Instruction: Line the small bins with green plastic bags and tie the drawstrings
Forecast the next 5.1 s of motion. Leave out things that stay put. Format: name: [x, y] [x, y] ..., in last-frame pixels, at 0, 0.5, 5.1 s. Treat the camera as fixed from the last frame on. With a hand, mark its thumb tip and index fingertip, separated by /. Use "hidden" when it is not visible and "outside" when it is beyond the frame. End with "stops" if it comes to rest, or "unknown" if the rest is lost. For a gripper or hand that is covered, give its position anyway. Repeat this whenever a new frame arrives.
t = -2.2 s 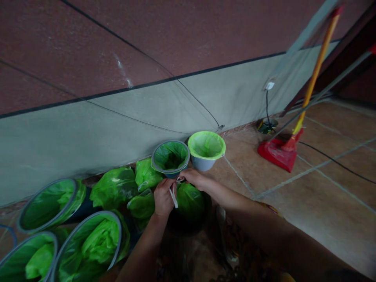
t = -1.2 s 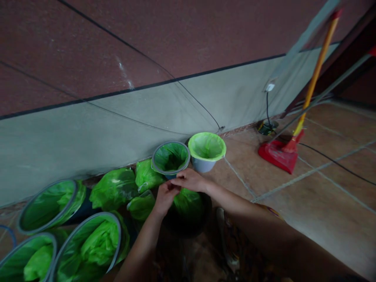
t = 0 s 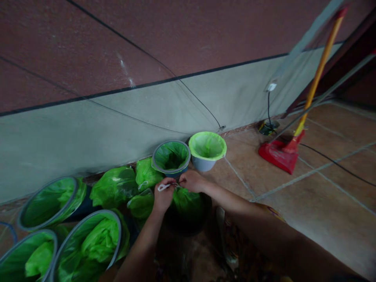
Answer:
filled green plastic bag with white drawstrings: [187, 203] [190, 204] [119, 173]
empty green plastic bag: [140, 206] [140, 206] [116, 204]
left hand: [173, 185]/[177, 183] [177, 184]/[176, 178] [51, 206]/[55, 204]
right hand: [181, 184]/[180, 188] [179, 184]/[177, 189] [118, 195]/[121, 193]

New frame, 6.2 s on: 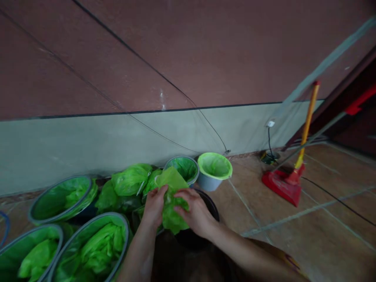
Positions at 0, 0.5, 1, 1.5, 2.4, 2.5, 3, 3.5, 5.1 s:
empty green plastic bag: [172, 200] [179, 211] [205, 211] [217, 199] [201, 209] [201, 208] [209, 203] [208, 207] [181, 201]
left hand: [169, 184]/[169, 186] [171, 192]/[171, 192] [169, 196]/[162, 192] [207, 213]/[193, 186] [160, 186]/[159, 184] [157, 185]/[154, 183] [145, 184]/[146, 187] [199, 198]/[193, 179] [129, 194]/[124, 195]
right hand: [177, 209]/[174, 198] [193, 207]/[191, 195] [228, 181]/[230, 183] [232, 174]/[222, 177] [246, 169]/[251, 169] [246, 169]/[250, 168] [255, 170]/[260, 169] [208, 189]/[207, 184] [225, 173]/[225, 172]

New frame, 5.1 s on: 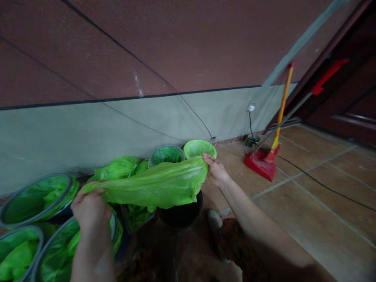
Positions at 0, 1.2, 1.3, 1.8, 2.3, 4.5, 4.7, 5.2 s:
empty green plastic bag: [160, 186] [160, 183] [159, 185] [165, 197] [163, 182] [148, 170] [153, 170] [174, 168]
left hand: [104, 185]/[98, 187] [90, 184]/[86, 185] [89, 185]/[78, 184] [174, 176]/[177, 175] [119, 173]/[116, 170] [74, 195]/[52, 199] [125, 185]/[114, 177] [179, 182]/[179, 179]
right hand: [203, 156]/[203, 155] [208, 156]/[213, 157] [203, 159]/[209, 158] [178, 178]/[174, 172] [189, 178]/[181, 176] [197, 166]/[199, 166] [190, 166]/[193, 169] [180, 181]/[175, 173]

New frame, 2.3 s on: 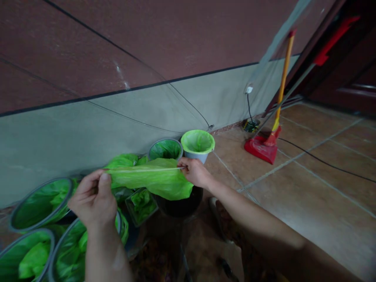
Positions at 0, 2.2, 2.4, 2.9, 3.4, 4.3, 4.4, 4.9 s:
empty green plastic bag: [157, 178] [141, 167] [145, 166] [168, 162] [162, 170] [171, 159] [171, 162] [183, 162]
left hand: [108, 174]/[105, 171] [69, 200]/[46, 206] [117, 185]/[103, 178] [174, 176]/[174, 173] [141, 170]/[141, 172] [175, 181]/[173, 173] [174, 182]/[174, 177] [161, 183]/[162, 184]
right hand: [185, 171]/[177, 170] [192, 157]/[194, 157] [184, 158]/[189, 161] [175, 175]/[170, 167] [187, 165]/[184, 168] [175, 173]/[165, 170] [177, 168]/[170, 166] [226, 132]/[220, 136]

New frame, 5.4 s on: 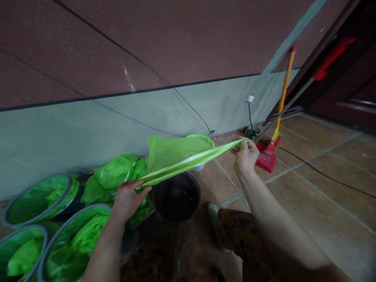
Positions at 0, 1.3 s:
empty green plastic bag: [179, 158] [168, 205]
left hand: [150, 186]/[148, 184] [120, 226]/[124, 219]
right hand: [244, 137]/[239, 140] [205, 233]/[196, 234]

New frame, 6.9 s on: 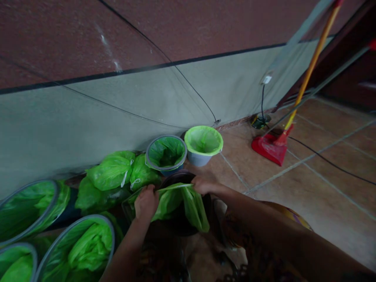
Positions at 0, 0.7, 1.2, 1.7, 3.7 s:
empty green plastic bag: [179, 201] [187, 205] [186, 203] [185, 211] [181, 203]
left hand: [159, 192]/[158, 190] [179, 187]/[183, 192] [171, 226]/[167, 237] [162, 219]/[154, 226] unknown

